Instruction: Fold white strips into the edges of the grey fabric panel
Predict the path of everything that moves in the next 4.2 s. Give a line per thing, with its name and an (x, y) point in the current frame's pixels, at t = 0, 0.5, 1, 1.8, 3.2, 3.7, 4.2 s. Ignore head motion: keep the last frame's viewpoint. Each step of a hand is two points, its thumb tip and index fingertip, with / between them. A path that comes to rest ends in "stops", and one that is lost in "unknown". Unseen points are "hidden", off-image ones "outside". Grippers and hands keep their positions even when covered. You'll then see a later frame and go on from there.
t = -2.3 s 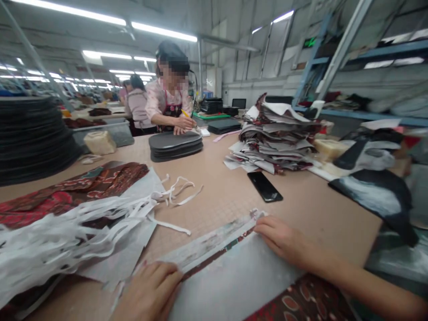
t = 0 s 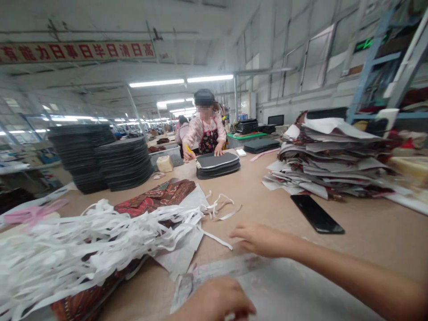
grey fabric panel: (288, 292) (288, 292) (288, 292) (288, 292) (243, 305) (247, 309) (278, 304)
white strip: (229, 215) (238, 198) (268, 242) (247, 201) (244, 284) (241, 283) (262, 273)
left hand: (239, 302)/(247, 299) (205, 218)/(208, 212) (258, 228)/(259, 211) (237, 203)/(232, 195) (182, 308)/(184, 308) outside/(196, 305) (248, 300)/(263, 281)
right hand: (240, 243)/(230, 240) (249, 192)/(241, 191) (258, 216)/(257, 222) (264, 211)/(266, 219) unknown

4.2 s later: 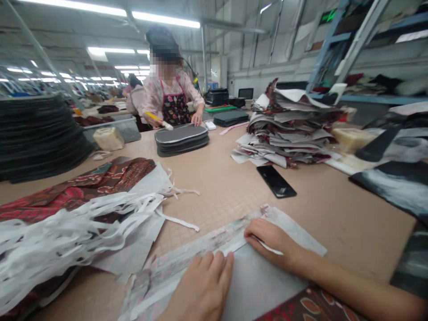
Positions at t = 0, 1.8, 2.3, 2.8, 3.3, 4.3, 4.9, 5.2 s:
grey fabric panel: (244, 284) (254, 269) (248, 266) (264, 262) (270, 265) (237, 277) (230, 285) (215, 308)
white strip: (229, 247) (231, 243) (223, 251) (237, 235) (211, 235) hidden hidden hidden
left hand: (214, 278)/(230, 255) (227, 267)/(234, 252) unknown
right hand: (250, 235)/(248, 242) (266, 228)/(262, 234) (291, 228)/(292, 231) (276, 223)/(262, 210) (280, 221)/(277, 223) (256, 234)/(250, 238) (275, 230)/(265, 237) (207, 278)/(202, 280)

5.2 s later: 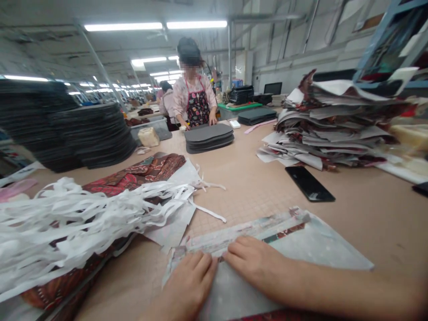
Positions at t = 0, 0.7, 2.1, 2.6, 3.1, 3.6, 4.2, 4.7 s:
grey fabric panel: (244, 290) (251, 283) (243, 281) (234, 282) (235, 281) (238, 279) (239, 285) (268, 273)
left hand: (209, 272)/(221, 262) (198, 278)/(204, 268) (191, 285)/(187, 289) (168, 280)/(168, 264) (175, 283)/(179, 279) (178, 288)/(183, 279) (178, 283)/(186, 270) unknown
right hand: (235, 263)/(231, 264) (216, 268)/(210, 273) (203, 270)/(197, 288) (192, 263)/(172, 261) (189, 268)/(177, 272) (183, 260)/(183, 267) (188, 261)/(184, 266) (300, 242)/(292, 246)

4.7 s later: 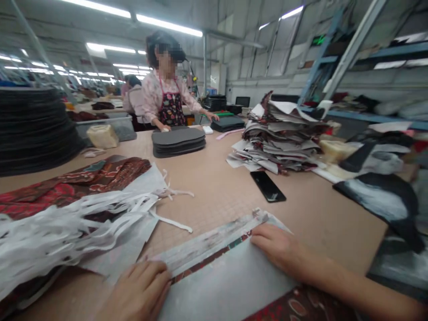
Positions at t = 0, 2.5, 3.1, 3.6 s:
white strip: (181, 193) (181, 193) (174, 183) (217, 176)
right hand: (258, 243)/(252, 248) (195, 219)/(193, 223) (193, 172)/(195, 174) (239, 163)/(238, 167)

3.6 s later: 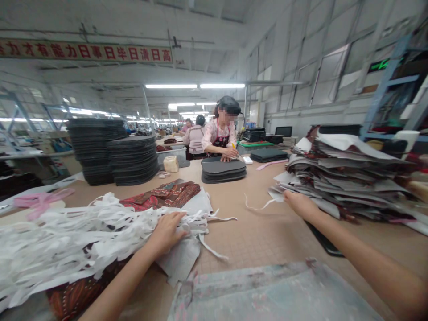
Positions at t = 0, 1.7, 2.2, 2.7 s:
white strip: (261, 208) (238, 259) (243, 281) (249, 310)
left hand: (184, 231)/(187, 215) (183, 255)/(183, 247) unknown
right hand: (286, 198)/(284, 202) (302, 297)/(315, 314) unknown

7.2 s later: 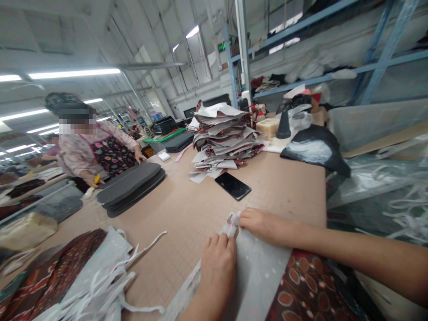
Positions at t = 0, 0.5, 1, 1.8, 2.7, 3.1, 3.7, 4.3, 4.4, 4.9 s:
grey fabric panel: (249, 276) (238, 287) (230, 302) (221, 313) outside outside outside outside outside outside
left hand: (229, 245)/(233, 241) (204, 286)/(211, 278) (198, 293)/(202, 296) outside outside outside outside outside outside outside
right hand: (242, 226)/(240, 231) (245, 236)/(234, 236) (229, 253)/(228, 257) (243, 235)/(239, 242) outside (236, 248)/(230, 260) (210, 302)/outside outside outside outside

